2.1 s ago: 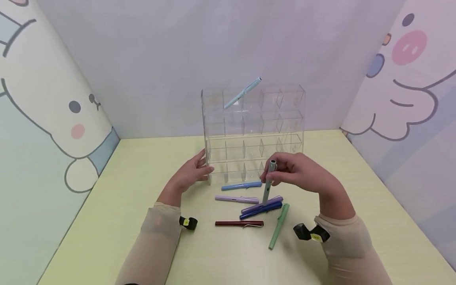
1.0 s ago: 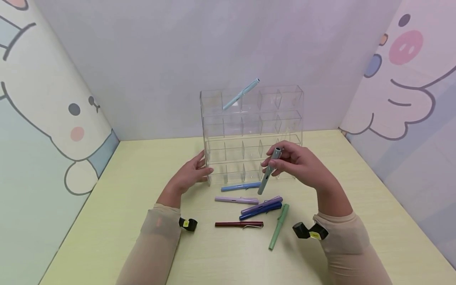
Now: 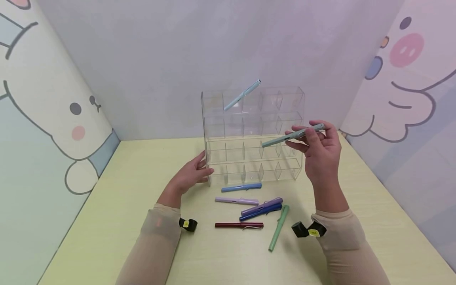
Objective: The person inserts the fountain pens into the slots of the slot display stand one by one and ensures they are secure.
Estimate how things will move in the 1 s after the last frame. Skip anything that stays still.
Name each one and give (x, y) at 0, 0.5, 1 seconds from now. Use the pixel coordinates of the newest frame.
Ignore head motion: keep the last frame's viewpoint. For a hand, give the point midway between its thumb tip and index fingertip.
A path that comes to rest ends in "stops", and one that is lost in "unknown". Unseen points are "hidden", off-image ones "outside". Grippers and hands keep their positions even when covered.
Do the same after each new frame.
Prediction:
grey-green fountain pen: (293, 135) (292, 125) (292, 85)
right hand: (312, 125) (308, 113) (309, 72)

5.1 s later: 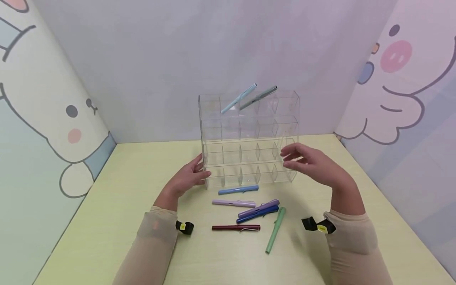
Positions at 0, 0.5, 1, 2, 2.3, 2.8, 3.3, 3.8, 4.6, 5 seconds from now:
pale lilac fountain pen: (234, 203) (234, 203) (234, 203) (234, 203) (234, 203) (242, 194) (262, 183) (264, 173) (275, 166) (278, 161)
right hand: (285, 160) (283, 179) (257, 196) (246, 207) (247, 206) (256, 197) (266, 180) (269, 167) (285, 155) (291, 151)

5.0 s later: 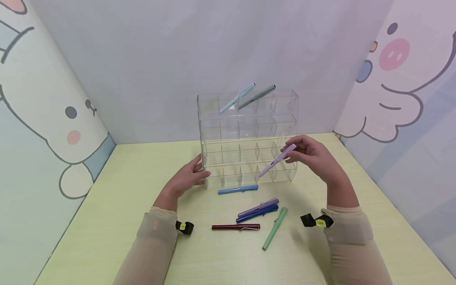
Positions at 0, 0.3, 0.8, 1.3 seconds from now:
pale lilac fountain pen: (277, 160) (279, 150) (280, 147) (291, 132)
right hand: (290, 150) (295, 143) (298, 140) (311, 124)

